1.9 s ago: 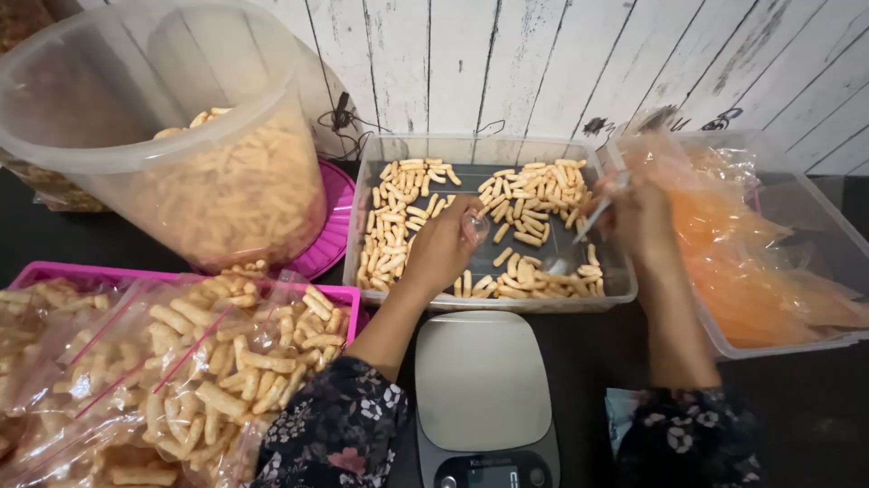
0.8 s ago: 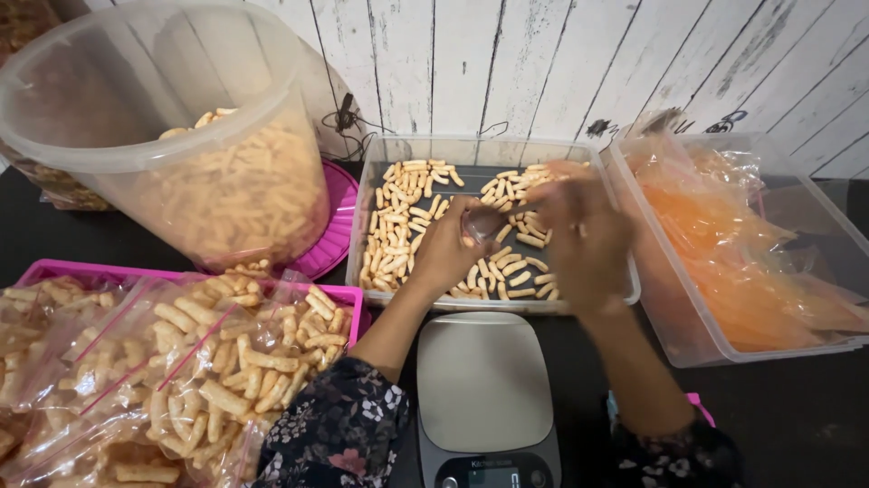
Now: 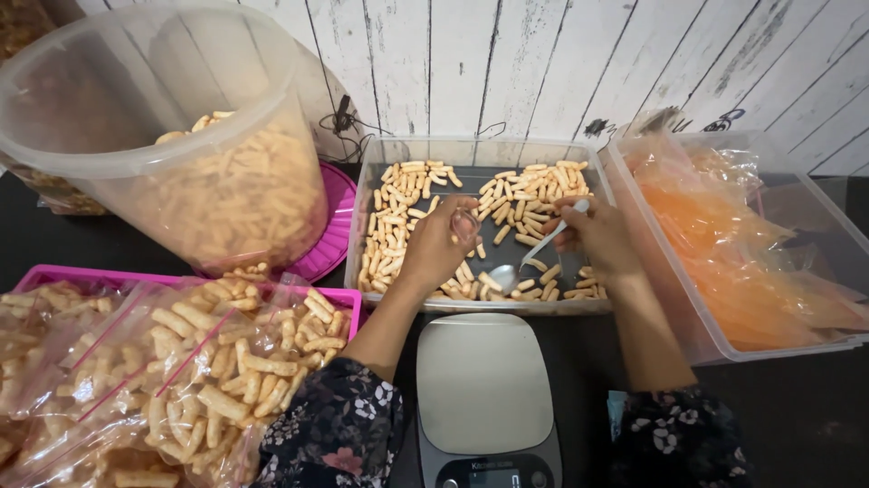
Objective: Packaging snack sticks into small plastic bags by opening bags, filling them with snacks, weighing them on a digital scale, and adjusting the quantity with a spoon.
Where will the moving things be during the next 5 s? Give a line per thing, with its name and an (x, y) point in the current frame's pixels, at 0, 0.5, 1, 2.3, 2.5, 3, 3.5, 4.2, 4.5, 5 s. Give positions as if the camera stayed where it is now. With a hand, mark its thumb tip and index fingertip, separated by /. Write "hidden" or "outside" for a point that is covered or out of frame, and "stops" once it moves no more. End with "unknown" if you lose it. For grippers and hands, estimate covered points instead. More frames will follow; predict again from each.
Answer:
metal spoon: (538, 247) (550, 204) (596, 177) (516, 250) (506, 258) stops
small clear zip bag: (464, 230) (476, 231) (472, 240) (501, 302) (500, 352) (489, 382) (489, 382) (486, 334) (429, 291) hidden
left hand: (479, 244)/(476, 209) (482, 249)/(484, 209) (487, 206)/(491, 189) (503, 265)/(511, 246) (501, 318)/(504, 297) (472, 324)/(477, 311) (467, 332)/(474, 319) (489, 323)/(494, 315) (418, 265)/(424, 259) (257, 254)/(248, 253)
right hand: (564, 206)/(559, 202) (606, 162)/(613, 149) (666, 152)/(656, 140) (515, 268)/(518, 252) (507, 314)/(506, 300) (516, 308)/(514, 305) (519, 305)/(520, 304) (494, 314)/(491, 301) (499, 245)/(495, 233) (543, 223)/(540, 214)

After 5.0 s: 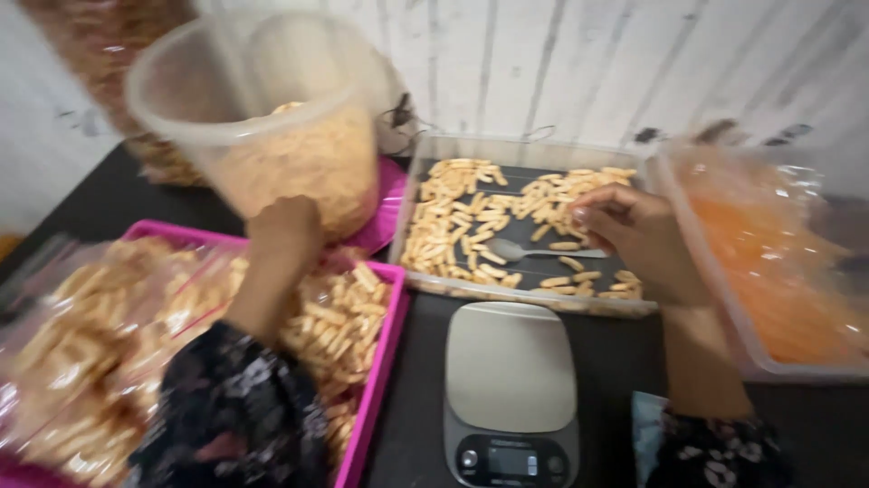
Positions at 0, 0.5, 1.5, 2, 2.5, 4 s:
small clear zip bag: hidden hidden (607, 240) (562, 233) (525, 237) (526, 227)
left hand: (315, 226)/(307, 225) (505, 214)/(501, 210) (572, 256)/(571, 209) (541, 242)/(540, 239) (542, 223)/(533, 228) (532, 243)/(534, 210)
right hand: (579, 216)/(577, 207) (774, 202)/(773, 205) (634, 240)/(620, 225) (602, 213)/(599, 203) (523, 239)/(530, 214) (549, 218)/(541, 211)

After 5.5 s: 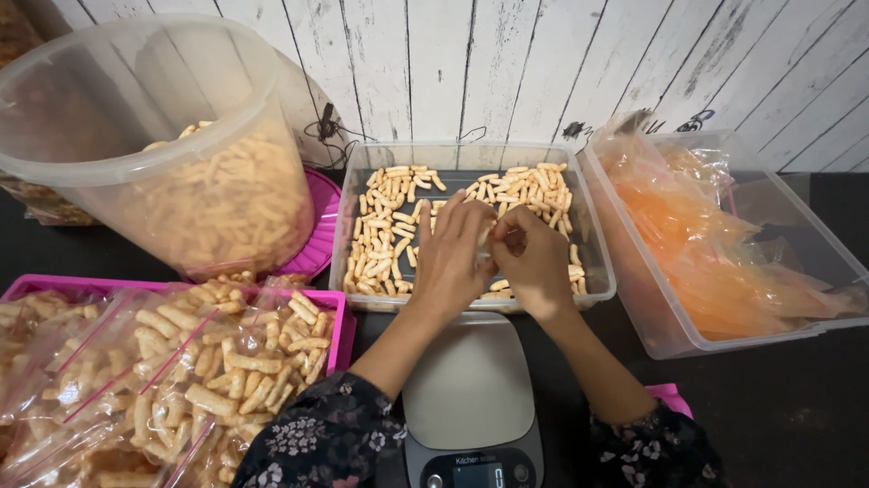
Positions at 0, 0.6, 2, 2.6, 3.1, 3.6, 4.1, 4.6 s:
metal spoon: hidden (482, 256) (526, 211) (507, 213) (548, 247) (530, 235) (498, 223) (556, 194)
small clear zip bag: (485, 244) (434, 223) (429, 231) (454, 236) (451, 241) (443, 241) (460, 242) (443, 241)
left hand: (491, 262)/(493, 219) (466, 227)/(441, 204) (436, 239)/(435, 217) (473, 255)/(462, 222) (462, 257)/(460, 225) (444, 253)/(450, 227) (477, 263)/(467, 226) (475, 232)/(459, 198)
right hand: (496, 243)/(497, 236) (533, 255)/(526, 253) (579, 184)/(569, 171) (572, 177)/(546, 191) (574, 210)/(565, 218) (567, 203)/(560, 196) (517, 199)/(512, 185) (613, 165)/(607, 156)

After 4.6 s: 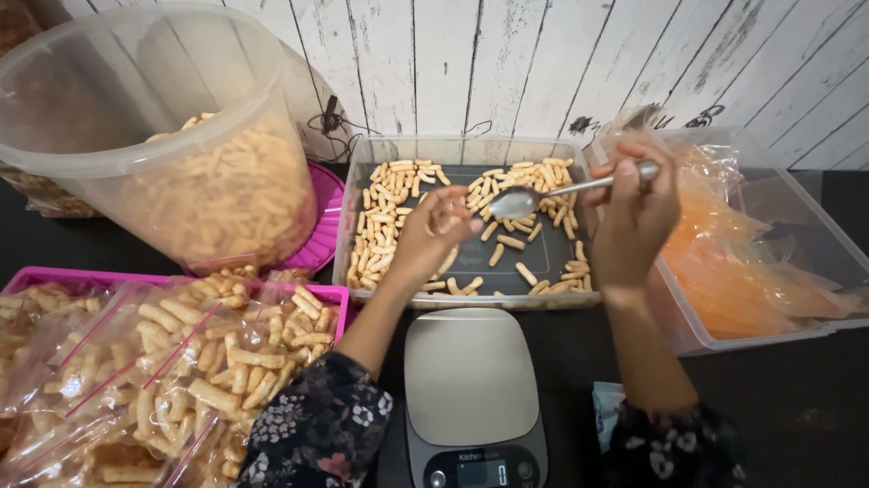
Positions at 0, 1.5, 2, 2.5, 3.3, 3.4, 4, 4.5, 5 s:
metal spoon: (568, 190) (510, 203) (518, 222) (516, 243) (508, 223) (517, 211) (533, 231) (491, 263) (491, 263)
small clear zip bag: (449, 237) (451, 238) (449, 245) (434, 232) (464, 240) (458, 241) (460, 253) (469, 250) (484, 238)
left hand: (482, 228)/(466, 194) (483, 246)/(470, 201) (465, 209)/(472, 186) (453, 220)/(441, 184) (479, 261)/(478, 209) (483, 257)/(480, 208) (463, 214)/(493, 203) (469, 210)/(469, 175) (496, 223)/(501, 211)
right hand: (626, 161)/(620, 151) (573, 176)/(564, 173) (545, 204)/(534, 200) (555, 209)/(546, 205) (535, 198)/(536, 176) (558, 188)/(559, 164) (579, 199)/(580, 184) (500, 222)/(500, 204) (509, 210)/(508, 214)

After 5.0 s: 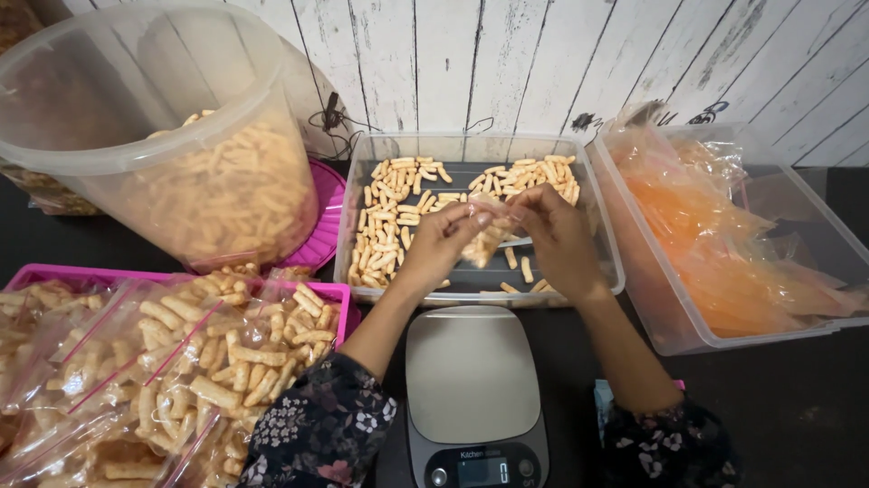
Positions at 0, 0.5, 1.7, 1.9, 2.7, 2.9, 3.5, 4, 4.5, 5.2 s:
small clear zip bag: (486, 235) (486, 248) (486, 376) (486, 376) (397, 261) (278, 232) (280, 271) hidden hidden hidden
left hand: (499, 220)/(504, 207) (503, 226)/(498, 211) (457, 321)/(458, 303) (461, 332)/(462, 306) (375, 237)/(388, 229) (254, 217)/(257, 209) (253, 260)/(263, 268) (438, 222)/(439, 212) (444, 237)/(453, 227) (449, 251)/(459, 245)
right hand: (512, 207)/(511, 211) (502, 222)/(505, 211) (522, 291)/(517, 283) (523, 292)/(519, 285) (503, 224)/(504, 215) (514, 218)/(514, 217) (535, 217)/(534, 215) (562, 200)/(564, 198) (786, 250)/(786, 224) (839, 255)/(788, 222)

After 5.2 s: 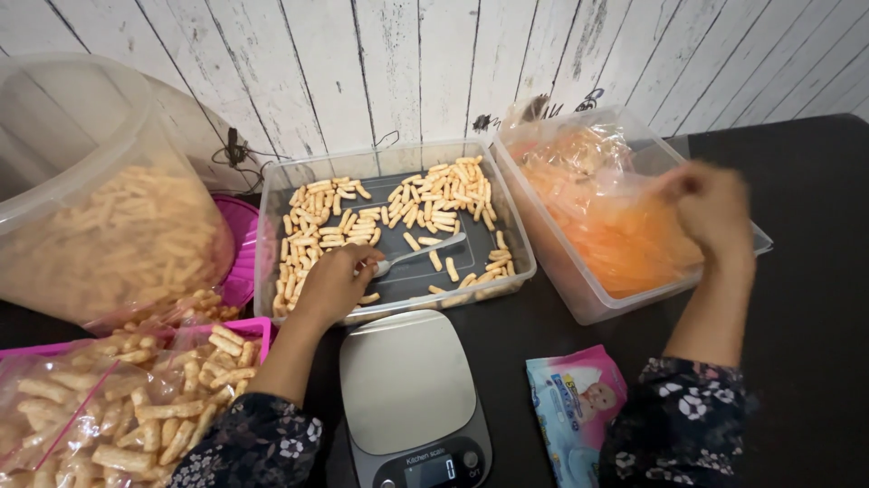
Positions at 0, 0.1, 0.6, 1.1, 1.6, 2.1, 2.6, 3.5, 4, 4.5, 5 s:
small clear zip bag: (638, 192) (624, 199) (700, 152) (683, 157) (486, 208) (396, 223) (409, 234) (418, 236) (406, 243) (405, 235) (400, 259)
left hand: (371, 267)/(381, 260) (372, 267)/(381, 262) (371, 269)/(381, 263) (391, 259)/(405, 250) (410, 247)/(419, 233) (412, 244)/(382, 220) (399, 231)/(403, 231) (399, 246)/(398, 229) (383, 244)/(386, 252) (399, 248)/(393, 257) (426, 286)/(412, 209)
right hand: (701, 210)/(658, 189) (635, 210)/(643, 227) (781, 123)/(777, 136) (773, 109)/(768, 125) (518, 177)/(529, 164) (418, 191)/(430, 193) (421, 189)/(433, 210) (417, 226)/(436, 199) (409, 232)/(432, 211) (423, 238)/(418, 233) (407, 250)/(396, 238)

